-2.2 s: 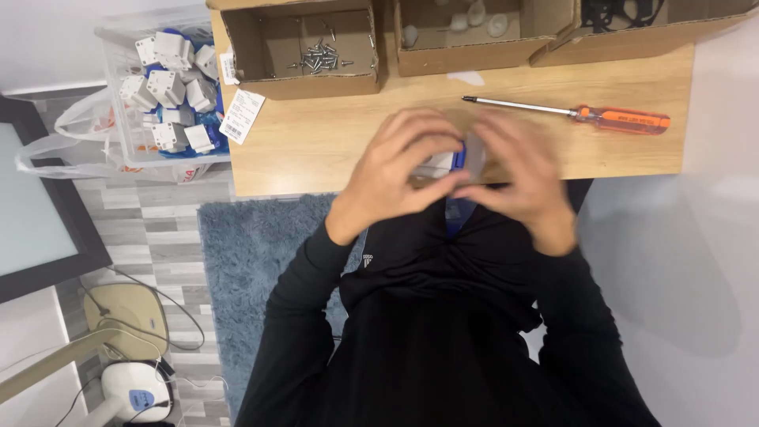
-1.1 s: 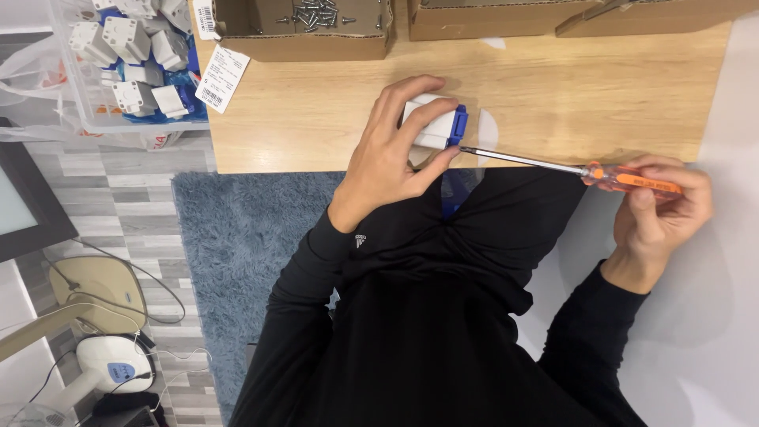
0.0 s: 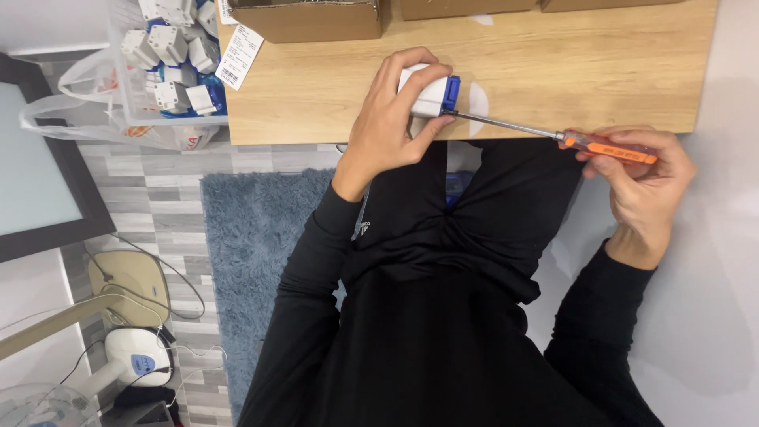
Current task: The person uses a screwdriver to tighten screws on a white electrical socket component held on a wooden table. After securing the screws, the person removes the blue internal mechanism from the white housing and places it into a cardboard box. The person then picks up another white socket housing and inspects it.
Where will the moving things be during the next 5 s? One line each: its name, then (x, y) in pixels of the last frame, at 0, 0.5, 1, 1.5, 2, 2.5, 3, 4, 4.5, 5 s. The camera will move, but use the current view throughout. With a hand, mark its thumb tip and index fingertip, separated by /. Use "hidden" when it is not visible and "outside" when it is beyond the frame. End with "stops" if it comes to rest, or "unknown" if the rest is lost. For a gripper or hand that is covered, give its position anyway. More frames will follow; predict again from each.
orange-handled screwdriver: (553, 135) (549, 145) (545, 154) (544, 157) (545, 149) (540, 147) (549, 147) (548, 142) (551, 141) (543, 137)
small metal screw: hidden hidden hidden hidden hidden (449, 135) (449, 142) (454, 118) (446, 114) (445, 124)
right hand: (596, 156)/(618, 142) (596, 143)/(600, 141) (618, 140)/(594, 144) (587, 173)/(611, 151) (593, 166)/(605, 155) (594, 177)/(601, 167) (611, 164)/(606, 165) (616, 140)/(590, 161) (610, 164)/(594, 146) (592, 169)/(594, 147)

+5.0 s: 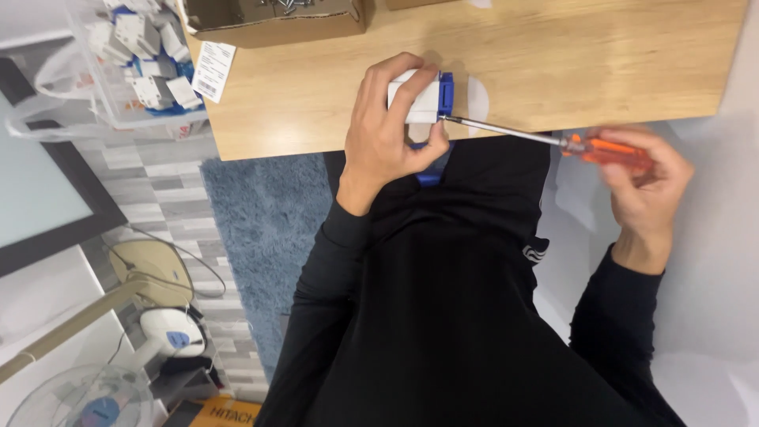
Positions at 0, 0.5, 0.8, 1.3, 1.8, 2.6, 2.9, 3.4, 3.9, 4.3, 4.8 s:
orange-handled screwdriver: (549, 140) (565, 151) (570, 156) (589, 135) (598, 134) (581, 131) (579, 132) (575, 136) (570, 134) (566, 137) (563, 140)
small metal screw: (442, 116) (446, 136) (448, 118) hidden hidden hidden hidden hidden hidden hidden hidden
left hand: (440, 115)/(433, 68) (442, 112)/(430, 69) (443, 115)/(443, 108) (320, 7)/(299, 19) (469, 123)/(438, 72) (463, 119)/(449, 81) stops
right hand: (603, 163)/(605, 135) (625, 163)/(631, 155) (633, 171)/(640, 161) (656, 166)/(663, 151) (683, 136)/(689, 133) (663, 132)/(672, 126) (660, 130)/(669, 127) (656, 129)/(642, 135) (613, 147)/(642, 132) (624, 142)/(632, 129) (632, 128)/(612, 132)

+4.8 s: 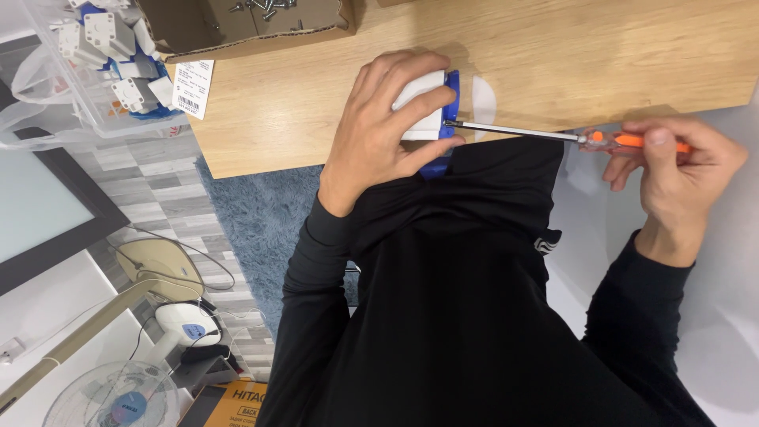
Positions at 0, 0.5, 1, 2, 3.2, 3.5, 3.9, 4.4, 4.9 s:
right hand: (651, 125)/(628, 127) (625, 160)/(639, 117) (614, 151)/(651, 125) (626, 157)/(651, 143) (629, 158)/(650, 139) (665, 123)/(630, 139) (622, 160)/(658, 139) (625, 162)/(659, 143) (646, 158)/(655, 143)

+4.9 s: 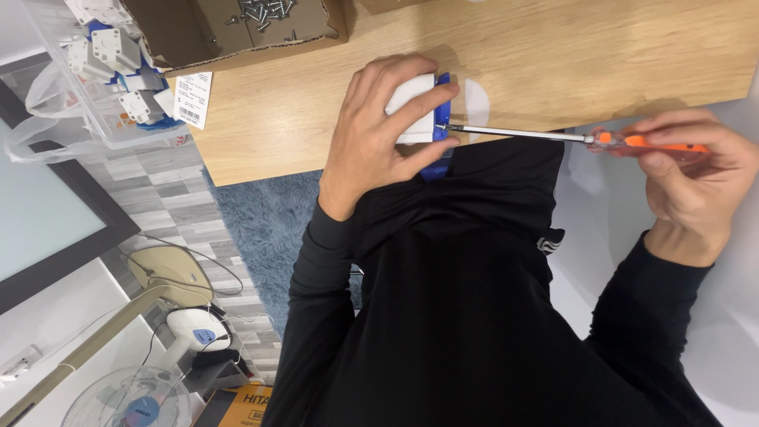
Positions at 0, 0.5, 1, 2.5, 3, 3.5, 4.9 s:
orange-handled screwdriver: (581, 138) (584, 137) (592, 138) (619, 123) (601, 135) (591, 129) (569, 137)
left hand: (459, 131)/(453, 88) (447, 126)/(457, 108) (445, 135)/(431, 121) (455, 126)/(430, 87) (445, 123)/(434, 112) (441, 121)/(439, 108) (440, 119)/(452, 103)
right hand: (643, 154)/(653, 138) (649, 156)/(662, 147) (661, 157)/(672, 150) (722, 132)/(725, 121) (701, 146)/(704, 129) (684, 139)/(692, 121) (649, 124)/(623, 125)

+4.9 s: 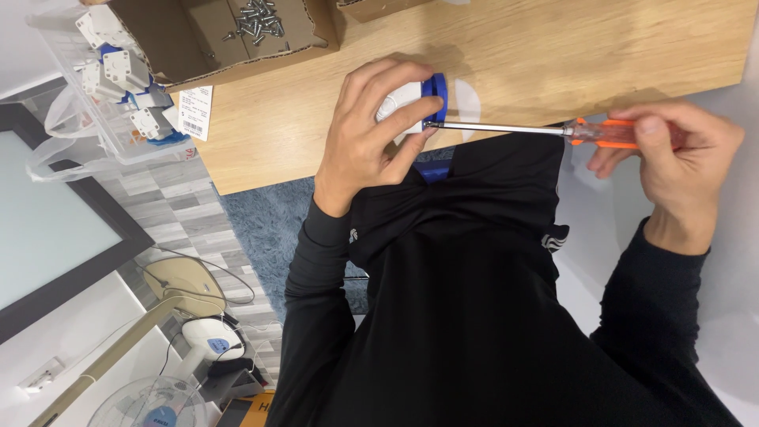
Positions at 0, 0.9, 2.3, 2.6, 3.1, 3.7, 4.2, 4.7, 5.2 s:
right hand: (639, 115)/(615, 117) (630, 137)/(642, 115) (614, 139)/(639, 103) (627, 129)/(635, 110) (629, 124)/(631, 112) (632, 129)/(639, 114) (633, 132)/(626, 115) (612, 146)/(640, 98) (625, 143)/(647, 135)

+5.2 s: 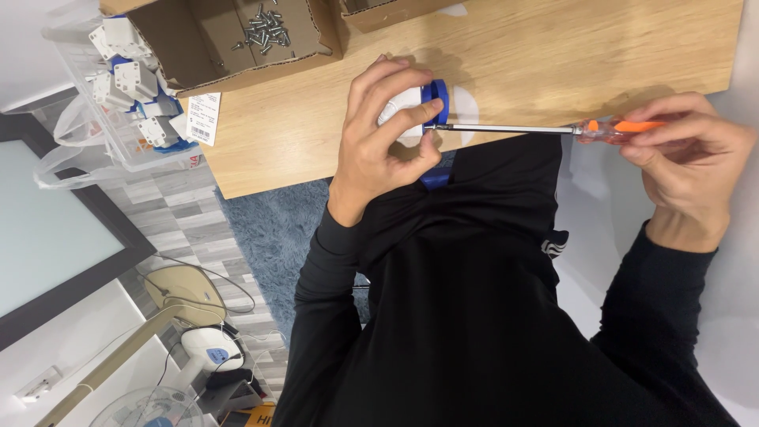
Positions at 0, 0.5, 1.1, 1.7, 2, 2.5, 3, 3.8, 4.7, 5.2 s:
orange-handled screwdriver: (567, 130) (577, 133) (608, 109) (614, 110) (598, 126) (585, 131) (580, 132) (570, 136) (565, 138) (562, 135)
left hand: (432, 121)/(439, 110) (438, 124)/(440, 120) (283, 35)/(264, 47) (447, 139)/(425, 85) (451, 139)/(432, 104) (446, 137)/(442, 115) (445, 136)/(447, 115) (443, 130)/(448, 115) stops
right hand: (620, 147)/(641, 139) (635, 153)/(654, 144) (682, 143)/(693, 126) (705, 117)/(712, 106) (687, 127)/(690, 115) (664, 131)/(673, 118) (661, 128)/(657, 115) (613, 157)/(640, 128) (630, 120)/(618, 115) (643, 114)/(620, 110)

